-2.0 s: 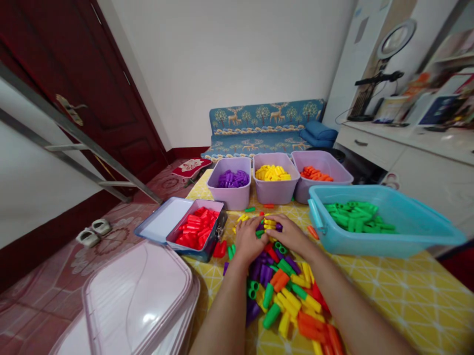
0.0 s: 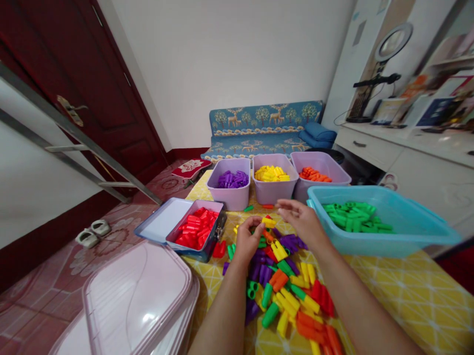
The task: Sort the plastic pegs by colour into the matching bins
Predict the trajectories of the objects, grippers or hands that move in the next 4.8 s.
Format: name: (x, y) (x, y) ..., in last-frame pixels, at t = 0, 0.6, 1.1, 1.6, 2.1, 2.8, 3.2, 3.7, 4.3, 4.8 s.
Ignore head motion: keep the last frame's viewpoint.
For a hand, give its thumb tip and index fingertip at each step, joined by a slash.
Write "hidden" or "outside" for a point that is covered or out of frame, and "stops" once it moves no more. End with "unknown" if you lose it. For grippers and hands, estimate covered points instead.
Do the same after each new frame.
purple plastic peg: (290, 244) (292, 247) (288, 239) (276, 224) (276, 223) (276, 224) (285, 226) (250, 182) hidden hidden
purple plastic peg: hidden hidden hidden hidden (266, 227) (266, 229) (263, 222) (257, 219) (255, 220) hidden
left hand: (264, 224)/(264, 222) (257, 218)/(264, 220) (260, 220)/(266, 222) (275, 233)/(272, 219) (271, 230)/(269, 227) (266, 226)/(267, 225) (260, 221)/(261, 221) (253, 218)/(253, 217) (248, 217)/(250, 213) (254, 224)/(259, 212)
right hand: (278, 209)/(278, 201) (299, 250)/(282, 243) (293, 247)/(280, 236) (272, 227)/(270, 222) (272, 225)/(271, 222) (271, 228)/(270, 221) (273, 223)/(274, 224) (252, 192)/(247, 182) (258, 224)/(252, 222) (270, 235)/(266, 231)

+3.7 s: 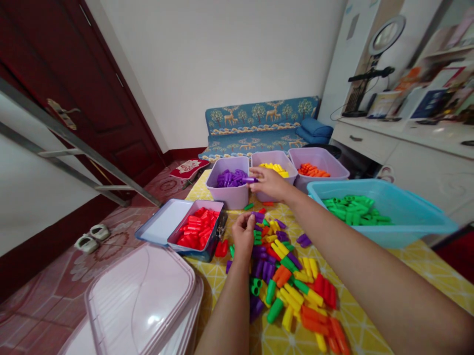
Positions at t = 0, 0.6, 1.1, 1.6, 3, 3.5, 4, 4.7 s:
orange plastic peg: hidden hidden hidden hidden hidden (276, 227) (277, 220) (281, 174)
left hand: (254, 216)/(254, 215) (249, 215)/(251, 211) (255, 222)/(259, 210) (258, 216)/(257, 208) (265, 222)/(263, 209) (272, 234)/(272, 221) (265, 221)/(258, 210) (262, 227)/(264, 218)
right hand: (252, 190)/(246, 180) (259, 222)/(254, 220) (272, 232)/(267, 228) (275, 228)/(273, 221) (279, 222)/(277, 220) (279, 232)/(270, 220) (281, 221)/(278, 215) (277, 212)/(273, 204)

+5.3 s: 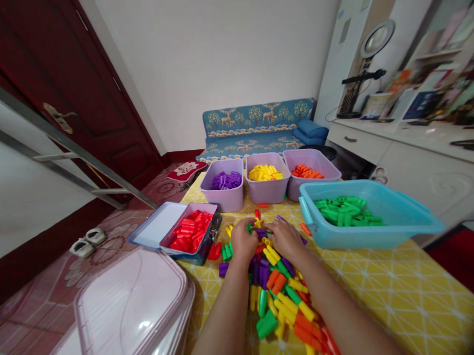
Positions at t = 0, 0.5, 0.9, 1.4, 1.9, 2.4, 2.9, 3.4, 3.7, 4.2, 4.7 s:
green plastic peg: (250, 228) (300, 194) hidden hidden hidden hidden hidden hidden hidden hidden hidden
green plastic peg: hidden hidden (259, 220) (317, 192) hidden hidden hidden hidden hidden hidden hidden
left hand: (252, 232)/(256, 222) (252, 222)/(256, 210) (258, 221)/(256, 217) (256, 221)/(257, 219) (257, 231)/(258, 223) (261, 223)/(261, 214) (258, 221)/(257, 216) (258, 224)/(261, 217) (255, 229)/(261, 215) (258, 231)/(265, 217) (262, 228)/(265, 218)
right hand: (271, 234)/(264, 227) (294, 199)/(295, 196) (266, 221)/(264, 209) (311, 198)/(304, 194) (283, 243)/(273, 230) (264, 230)/(259, 218) (263, 227)/(258, 219) (263, 225)/(260, 219) (263, 226)/(258, 218) (263, 229)/(259, 226) (265, 227)/(262, 224)

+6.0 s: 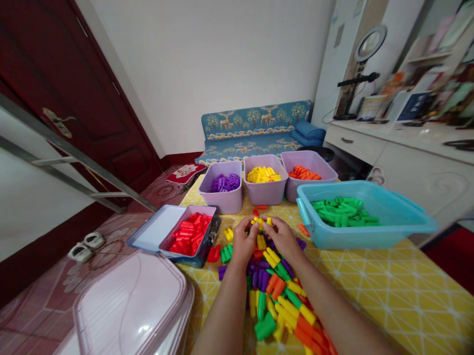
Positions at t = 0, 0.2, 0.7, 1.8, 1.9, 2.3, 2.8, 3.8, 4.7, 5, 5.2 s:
pile of mixed-colour pegs: (275, 284) (275, 284) (275, 284) (275, 284) (275, 284) (275, 284) (270, 283) (265, 262) (267, 254) stops
left hand: (258, 224)/(258, 219) (259, 224)/(258, 220) (258, 223)/(258, 219) (243, 224)/(245, 216) (241, 225)/(240, 216) (248, 227)/(246, 223) (251, 227)/(251, 225) (250, 224)/(250, 224) (250, 222)/(254, 228) (246, 220)/(251, 220) (243, 219)/(251, 220)
right hand: (263, 223)/(260, 218) (263, 224)/(258, 219) (261, 227)/(258, 226) (262, 232)/(257, 224) (261, 235)/(256, 229) (267, 209)/(264, 204) (275, 267)/(277, 239) (279, 281)/(279, 247) (273, 248)/(272, 237) (274, 247)/(273, 234) (277, 242)/(275, 227)

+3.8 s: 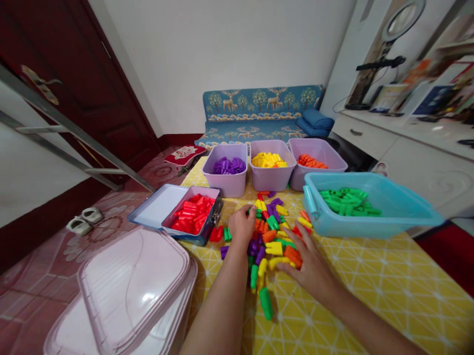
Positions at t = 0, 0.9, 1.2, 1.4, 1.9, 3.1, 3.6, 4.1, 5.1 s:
pile of mixed-colour pegs: (268, 245) (270, 238) (269, 236) (270, 234) (271, 241) stops
purple plastic peg: hidden hidden hidden hidden hidden (270, 210) (257, 208) (250, 203) (235, 150)
left hand: (254, 208)/(253, 208) (255, 206)/(258, 212) (251, 204)/(255, 204) (248, 202)/(256, 204) (245, 205)/(254, 203) (254, 206)/(256, 206) (262, 209)/(261, 205) (252, 205)/(254, 201) (234, 153)/(236, 147)
right hand: (280, 262)/(283, 231) (276, 232)/(275, 222) (278, 230)/(277, 219) (281, 227)/(280, 212) (279, 222)/(273, 215) (272, 212)/(265, 208) (267, 215)/(265, 208) (269, 209)/(268, 208) (274, 204)/(269, 208)

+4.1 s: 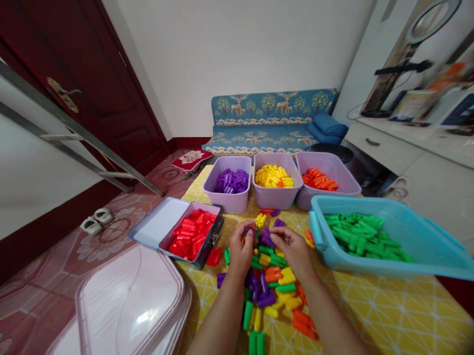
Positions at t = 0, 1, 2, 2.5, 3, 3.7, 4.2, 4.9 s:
purple plastic peg: (250, 228) (237, 170) hidden hidden hidden hidden hidden hidden
left hand: (252, 230)/(255, 224) (235, 174)/(238, 167) (266, 236)/(269, 226) (263, 233)/(263, 221) (260, 232)/(265, 223) (252, 228)/(256, 226) stops
right hand: (271, 236)/(270, 234) (275, 231)/(271, 233) (276, 231)/(273, 229) (267, 239)/(265, 231) (267, 241)/(265, 234) (281, 187)/(279, 183) (269, 216)/(271, 217) (258, 222)/(257, 219)

